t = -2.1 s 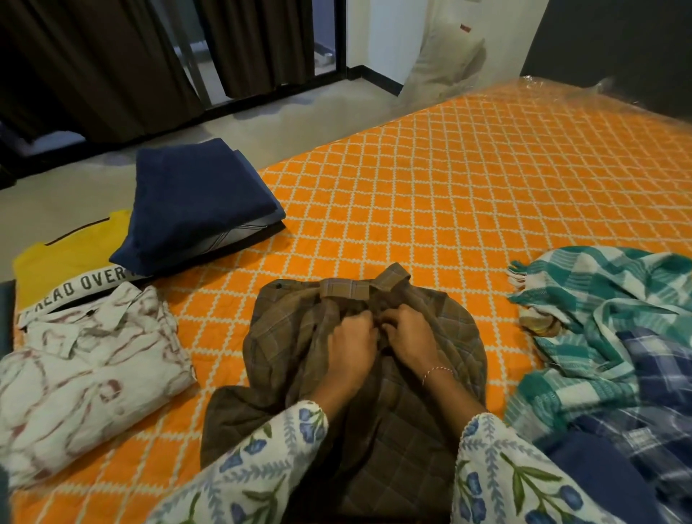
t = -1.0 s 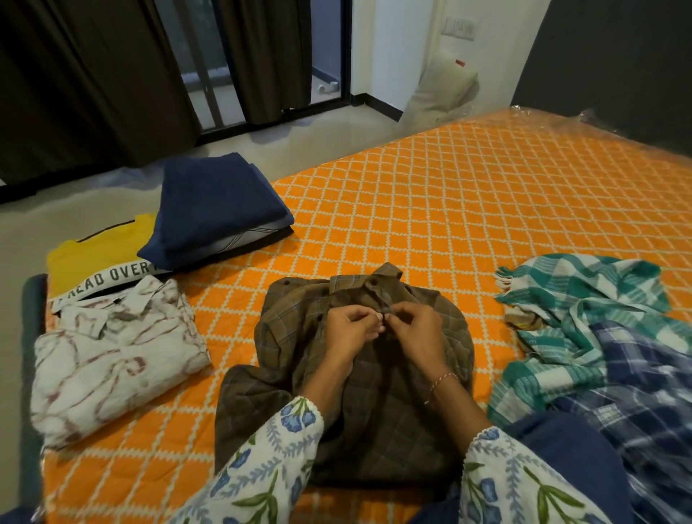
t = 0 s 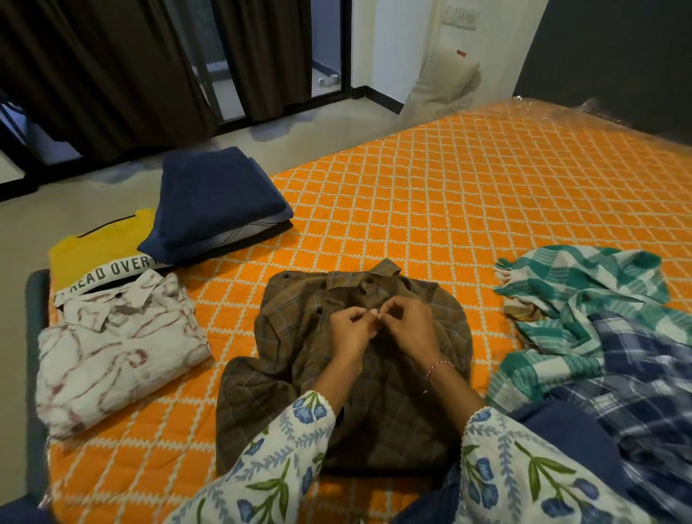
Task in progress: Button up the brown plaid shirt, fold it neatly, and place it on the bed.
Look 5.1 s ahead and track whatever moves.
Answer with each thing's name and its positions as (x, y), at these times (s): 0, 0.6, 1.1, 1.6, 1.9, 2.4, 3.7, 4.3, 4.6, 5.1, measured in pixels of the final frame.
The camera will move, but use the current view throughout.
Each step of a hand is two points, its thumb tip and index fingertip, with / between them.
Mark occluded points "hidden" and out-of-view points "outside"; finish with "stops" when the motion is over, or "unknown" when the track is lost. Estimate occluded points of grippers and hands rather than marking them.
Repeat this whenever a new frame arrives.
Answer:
brown plaid shirt: (370, 374) (364, 364) (355, 370) (381, 377) (376, 378) (371, 380) (370, 377) (362, 370) (366, 375) (375, 380)
left hand: (375, 309)/(381, 313) (370, 301)/(377, 306) (352, 331)/(365, 333) (377, 347)/(376, 343) (370, 347)/(375, 348) (373, 341)/(380, 343) (374, 338)/(375, 334) (360, 319)/(367, 329) (364, 344)/(371, 340) (382, 339)/(370, 336)
right hand: (380, 312)/(378, 315) (385, 281)/(385, 283) (370, 337)/(390, 338) (391, 353)/(391, 356) (385, 351)/(387, 357) (384, 346)/(385, 355) (386, 339)/(378, 344) (398, 293)/(392, 296) (366, 328)/(376, 338) (391, 343)/(385, 351)

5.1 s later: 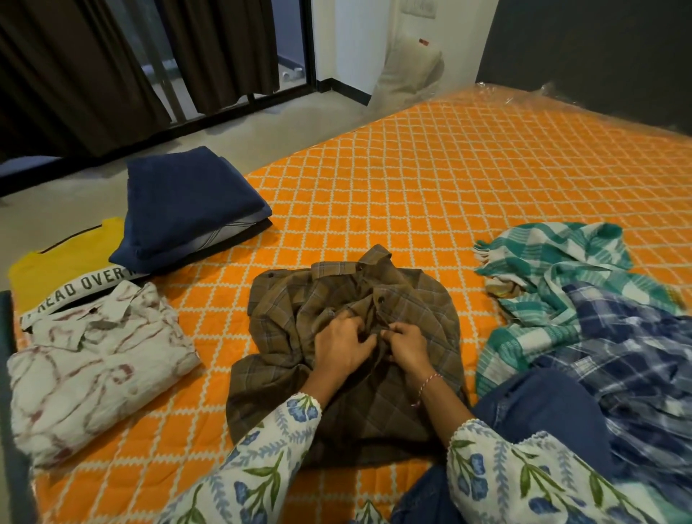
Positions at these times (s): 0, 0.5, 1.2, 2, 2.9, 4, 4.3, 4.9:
brown plaid shirt: (370, 370) (374, 366) (357, 368) (356, 368) (363, 368) (360, 370) (358, 368) (370, 354)
left hand: (374, 329)/(361, 327) (365, 326)/(361, 328) (348, 290)/(344, 295) (368, 297)/(362, 289) (366, 307)/(372, 313) (370, 311)/(372, 326) (359, 296)/(362, 312) (376, 308)/(378, 310)
right hand: (383, 332)/(377, 340) (391, 329)/(388, 330) (384, 303)/(380, 315) (374, 304)/(389, 290) (373, 312)/(397, 297) (377, 315)/(378, 295) (367, 305)/(392, 281) (400, 246)/(419, 229)

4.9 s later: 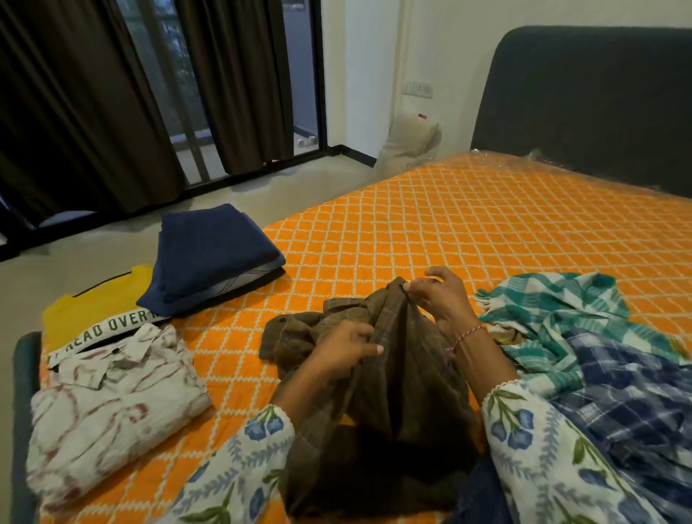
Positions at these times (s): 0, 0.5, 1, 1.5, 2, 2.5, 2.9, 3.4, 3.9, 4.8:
brown plaid shirt: (376, 394) (365, 407) (372, 412) (377, 409) (369, 398) (367, 403) (367, 404) (367, 400) (370, 400) (373, 401)
left hand: (382, 349)/(383, 351) (375, 363)/(380, 372) (379, 373)/(380, 362) (386, 345)/(382, 327) (340, 312)/(348, 312) (341, 312)/(357, 309) (337, 315)/(359, 308) (362, 327)/(363, 328) (357, 313)/(366, 320) (371, 306)/(379, 312)
right hand: (402, 291)/(419, 276) (412, 340)/(407, 332) (403, 377)/(399, 391) (418, 365)/(413, 375) (397, 341)/(392, 339) (362, 345)/(363, 349) (351, 347)/(365, 358) (370, 319)/(380, 328) (382, 323)/(389, 326) (383, 312)/(385, 308)

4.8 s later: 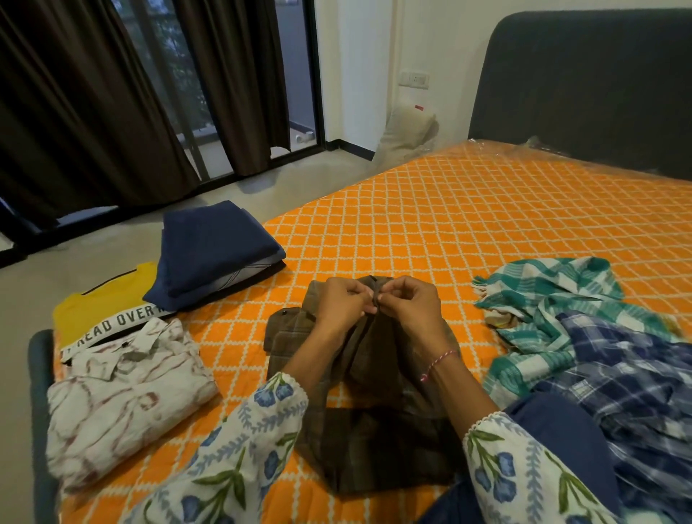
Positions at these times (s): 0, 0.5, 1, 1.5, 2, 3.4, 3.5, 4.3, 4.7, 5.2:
brown plaid shirt: (371, 381) (372, 385) (371, 379) (372, 358) (374, 363) (366, 371) (365, 373) (366, 353) (364, 345) (368, 347)
left hand: (367, 292)/(374, 297) (373, 299)/(378, 298) (380, 317)/(374, 311) (374, 287)/(362, 295) (371, 297)/(374, 295) (327, 279)/(336, 281) (325, 280)/(333, 280) (355, 269)/(362, 275) (359, 243)/(355, 254) (365, 246)/(353, 266)
right hand: (379, 298)/(380, 293) (379, 297)/(379, 300) (376, 288)/(387, 283) (394, 242)/(395, 239) (370, 297)/(379, 295) (378, 299)/(381, 299) (367, 300)/(366, 302) (365, 240)/(367, 241) (389, 226)/(394, 227) (391, 226)/(394, 232)

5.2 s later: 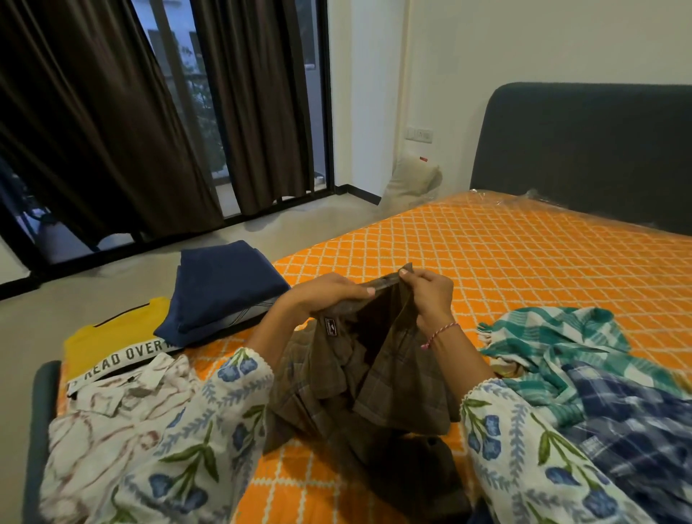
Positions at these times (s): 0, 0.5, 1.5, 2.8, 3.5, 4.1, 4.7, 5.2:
brown plaid shirt: (374, 391) (373, 401) (376, 423) (371, 403) (373, 408) (373, 409) stops
left hand: (373, 291)/(361, 309) (382, 310)/(380, 311) (394, 334)/(397, 340) (389, 346)/(390, 356) (377, 349)/(388, 348) (383, 358)/(389, 350) (394, 360)/(401, 356) (398, 364)/(400, 358)
right hand: (398, 272)/(400, 278) (383, 290)/(381, 293) (405, 334)/(396, 338) (398, 297)/(399, 297) (399, 351)/(411, 362) (391, 334)/(404, 349) (416, 368)/(417, 359) (401, 358)/(409, 360)

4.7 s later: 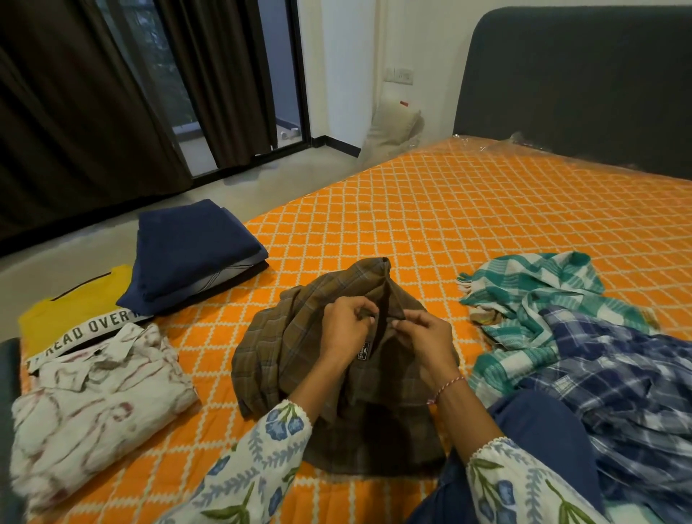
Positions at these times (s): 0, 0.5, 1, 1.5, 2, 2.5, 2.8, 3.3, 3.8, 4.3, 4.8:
brown plaid shirt: (355, 373) (351, 371) (347, 370) (351, 370) (356, 373) (355, 370) (358, 368) (350, 370) (341, 379) (329, 388) (329, 366)
left hand: (371, 316)/(377, 312) (375, 320)/(376, 314) (367, 316)/(368, 317) (367, 316)/(369, 316) (366, 319)/(370, 321) (364, 324)/(370, 322) (365, 317)/(368, 317) (361, 319)/(361, 303) (328, 291)/(328, 294) (289, 305)/(288, 327) (302, 308)/(305, 320)
right hand: (393, 323)/(394, 314) (377, 314)/(386, 315) (371, 319)/(390, 296) (377, 317)/(382, 307) (377, 326)/(387, 319) (373, 325)/(384, 318) (375, 314)/(378, 314) (369, 323)/(376, 317) (342, 336)/(334, 303) (332, 296)/(351, 313) (337, 262)/(349, 259)

